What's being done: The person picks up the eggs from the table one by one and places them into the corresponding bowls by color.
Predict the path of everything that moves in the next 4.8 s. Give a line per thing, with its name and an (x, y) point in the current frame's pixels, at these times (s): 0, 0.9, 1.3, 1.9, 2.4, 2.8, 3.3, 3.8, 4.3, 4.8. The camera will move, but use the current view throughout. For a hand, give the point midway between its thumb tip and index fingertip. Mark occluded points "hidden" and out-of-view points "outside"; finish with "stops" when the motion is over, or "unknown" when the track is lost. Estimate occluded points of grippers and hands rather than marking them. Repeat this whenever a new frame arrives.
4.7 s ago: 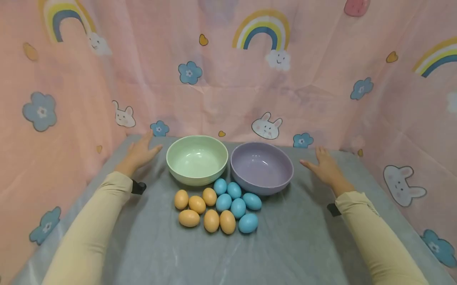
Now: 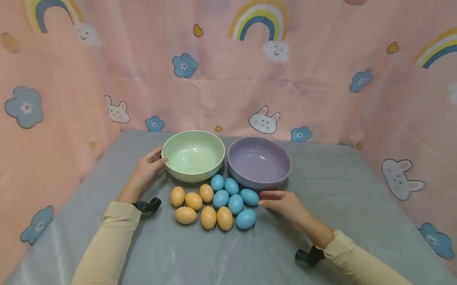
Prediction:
blue egg: (249, 197) (249, 197) (249, 197) (251, 196) (244, 184) (225, 156) (204, 140) (191, 145) (190, 156) (190, 162)
right hand: (265, 196) (259, 197) (258, 196) (260, 193) (254, 181) (236, 155) (214, 140) (201, 144) (199, 155) (199, 160)

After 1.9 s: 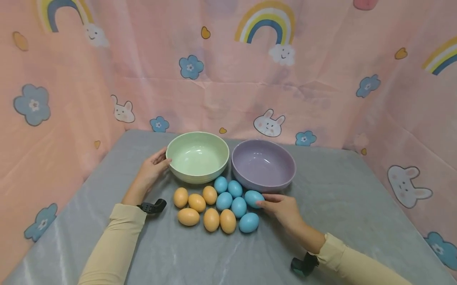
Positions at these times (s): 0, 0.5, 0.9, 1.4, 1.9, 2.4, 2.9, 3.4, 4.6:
blue egg: (254, 199) (248, 186) (230, 158) (209, 141) (196, 146) (194, 157) (194, 163) stops
right hand: (264, 197) (258, 184) (241, 157) (219, 141) (205, 146) (203, 156) (203, 161) (204, 162) (247, 181)

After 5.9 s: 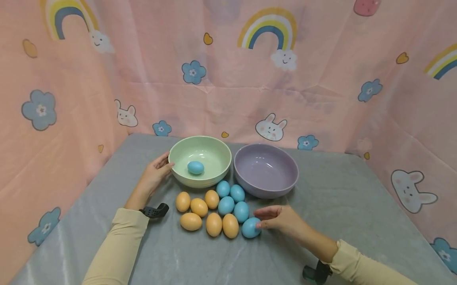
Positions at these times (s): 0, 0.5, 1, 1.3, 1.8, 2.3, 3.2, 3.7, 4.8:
blue egg: (251, 228) (251, 229) (250, 218) (246, 197) (229, 173) (210, 155) (199, 150) (199, 154) (198, 159)
right hand: (260, 217) (257, 222) (258, 211) (254, 192) (238, 168) (220, 151) (208, 147) (207, 151) (207, 156)

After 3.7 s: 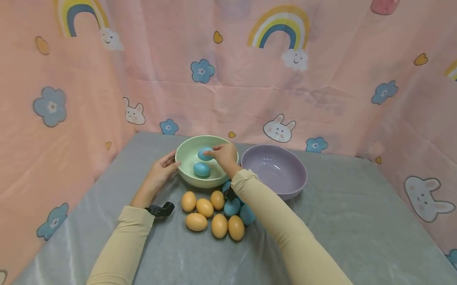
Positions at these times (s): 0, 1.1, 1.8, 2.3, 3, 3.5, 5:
right hand: (215, 151) (214, 156) (214, 158) (213, 150) (242, 168) (256, 192) (257, 209)

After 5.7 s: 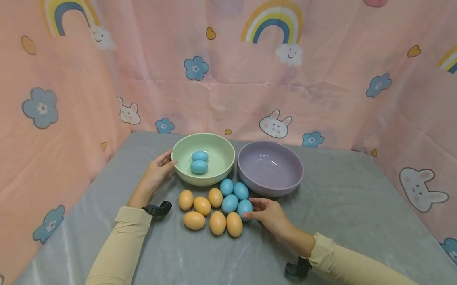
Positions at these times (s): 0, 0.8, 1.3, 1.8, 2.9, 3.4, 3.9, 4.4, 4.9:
blue egg: (245, 211) (244, 205) (233, 186) (228, 171) (212, 153) (209, 153) (208, 155) (207, 159) (206, 163)
right hand: (251, 206) (250, 198) (241, 180) (235, 167) (218, 149) (215, 150) (215, 152) (214, 156) (213, 160)

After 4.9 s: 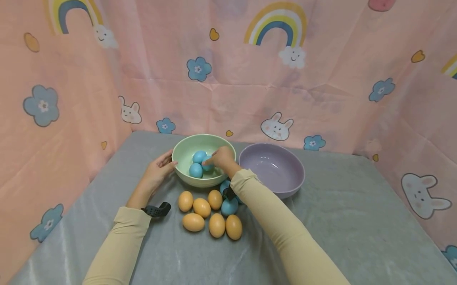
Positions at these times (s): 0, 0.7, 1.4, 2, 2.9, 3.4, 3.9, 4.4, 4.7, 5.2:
right hand: (214, 161) (213, 158) (231, 187) (239, 199) (236, 202) (233, 204) (233, 205) (233, 205) (233, 205) (235, 195)

